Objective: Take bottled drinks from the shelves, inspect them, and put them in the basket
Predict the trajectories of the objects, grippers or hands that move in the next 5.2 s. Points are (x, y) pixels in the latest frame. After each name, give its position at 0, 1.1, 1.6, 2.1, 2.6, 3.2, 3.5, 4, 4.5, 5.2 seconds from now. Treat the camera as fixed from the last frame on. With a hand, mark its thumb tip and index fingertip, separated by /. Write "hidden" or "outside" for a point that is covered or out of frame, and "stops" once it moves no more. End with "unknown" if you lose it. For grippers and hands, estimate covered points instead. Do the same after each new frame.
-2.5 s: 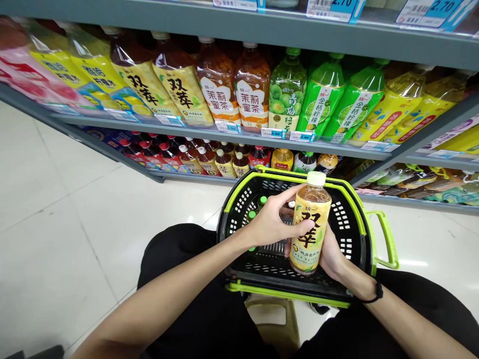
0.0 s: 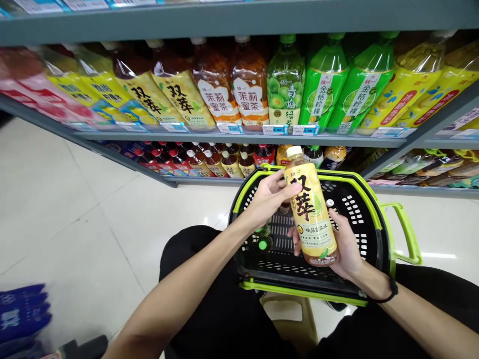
yellow-label tea bottle with white cap: (309, 208) (303, 197) (300, 193) (298, 200) (297, 191) (304, 199) (304, 199) (286, 200) (290, 202) (297, 193)
left hand: (304, 187)/(303, 173) (273, 161)/(291, 161) (264, 156)/(286, 154) (275, 165)/(284, 157) (273, 159)/(281, 159) (268, 157)/(280, 162) (269, 159)/(280, 163) (245, 148)/(278, 158) (253, 151)/(279, 155) (277, 161)/(271, 183)
right hand: (327, 207)/(296, 221) (320, 219)/(332, 193) (314, 219)/(324, 191) (326, 209)/(301, 215) (327, 202)/(308, 200) (334, 203)/(310, 247) (335, 204)/(308, 250) (305, 224)/(293, 223) (299, 232)/(310, 209) (318, 217)/(325, 196)

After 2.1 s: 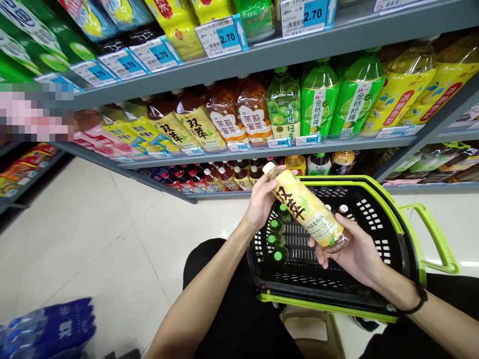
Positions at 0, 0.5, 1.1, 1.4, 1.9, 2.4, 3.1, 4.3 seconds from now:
yellow-label tea bottle with white cap: (305, 207) (304, 199) (311, 207) (311, 206) (294, 209) (299, 210) (305, 200) (287, 230)
left hand: (279, 177)/(287, 168) (277, 171)/(285, 170) (273, 170)/(285, 172) (274, 171)/(286, 173) (251, 164)/(283, 169) (258, 166)/(283, 166) (281, 172)/(279, 192) (299, 223)/(292, 225)
right hand: (333, 214)/(309, 222) (333, 208)/(315, 207) (341, 208)/(320, 254) (342, 209)/(317, 257) (313, 231)/(303, 231) (309, 240)/(319, 216) (329, 224)/(333, 201) (345, 248)/(350, 241)

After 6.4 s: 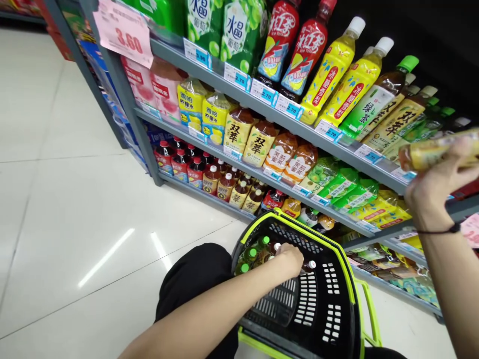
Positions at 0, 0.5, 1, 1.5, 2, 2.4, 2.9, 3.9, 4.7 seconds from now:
yellow-label tea bottle with white cap: (443, 152) (338, 261) (322, 259) (323, 267) (315, 264) (312, 258) (309, 259) (308, 257) (315, 267)
left hand: (296, 272)/(300, 268) (337, 245)/(331, 236) (340, 259)/(328, 237) (342, 258)/(334, 243) (338, 248)/(336, 243) (328, 234)/(327, 236) (322, 227)/(322, 235) (321, 229)/(325, 237) (339, 260)/(329, 241)
right hand: (463, 151)/(478, 146) (343, 259)/(330, 260) (322, 269)/(315, 255) (332, 263)/(313, 276) (327, 260)/(303, 260) (317, 279)/(307, 261) (314, 286)/(307, 264) (304, 287)/(302, 265) (307, 286)/(299, 275)

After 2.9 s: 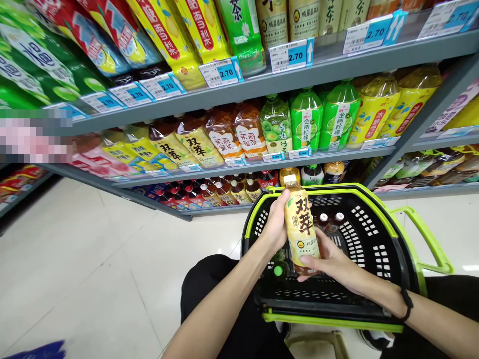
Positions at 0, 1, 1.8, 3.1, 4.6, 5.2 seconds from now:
yellow-label tea bottle with white cap: (301, 225) (303, 223) (313, 230) stops
left hand: (289, 189)/(305, 194) (290, 191)/(307, 195) (323, 216)/(313, 197) (329, 226)/(314, 203) stops
right hand: (301, 259)/(300, 232) (298, 261)/(301, 233) (300, 259)/(301, 244) (303, 262)/(304, 251) (305, 265)/(307, 255) (304, 266)/(307, 256)

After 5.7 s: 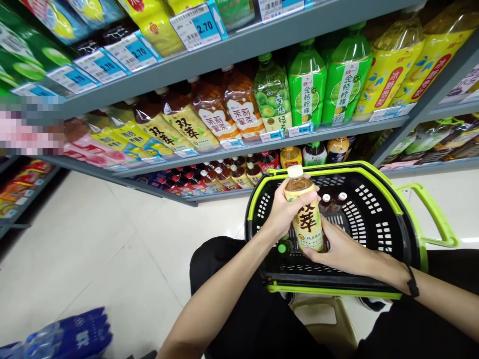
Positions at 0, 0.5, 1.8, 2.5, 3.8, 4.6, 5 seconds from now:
yellow-label tea bottle with white cap: (305, 212) (305, 212) (317, 212) (326, 214) (333, 215) (334, 217) (337, 222)
left hand: (319, 194)/(310, 178) (311, 191)/(307, 178) (314, 190)/(314, 174) (322, 195)/(315, 169) (321, 195)/(321, 180) (322, 195)/(324, 181) (325, 198)/(326, 183)
right hand: (306, 250)/(301, 221) (304, 251)/(306, 225) (324, 202)/(298, 218) (332, 197)/(305, 214) (335, 203)/(317, 207) (336, 204)/(313, 216) (335, 206)/(318, 232)

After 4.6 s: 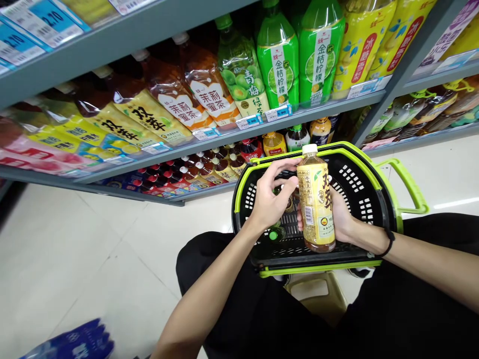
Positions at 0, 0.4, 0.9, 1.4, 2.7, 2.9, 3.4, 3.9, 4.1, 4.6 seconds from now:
yellow-label tea bottle with white cap: (316, 199) (317, 204) (323, 213) (315, 204) hidden hidden hidden hidden hidden (286, 204)
left hand: (299, 178)/(301, 163) (303, 181)/(303, 166) (309, 192)/(307, 172) (302, 179)/(306, 163) (315, 206)/(312, 193) unknown
right hand: (318, 186)/(295, 200) (316, 188)/(300, 215) (313, 193)/(309, 233) (311, 189)/(297, 213) (318, 190)/(303, 170) (319, 202)/(306, 188) (314, 203)/(306, 190) (307, 209)/(304, 205) (297, 175)/(298, 179) unknown

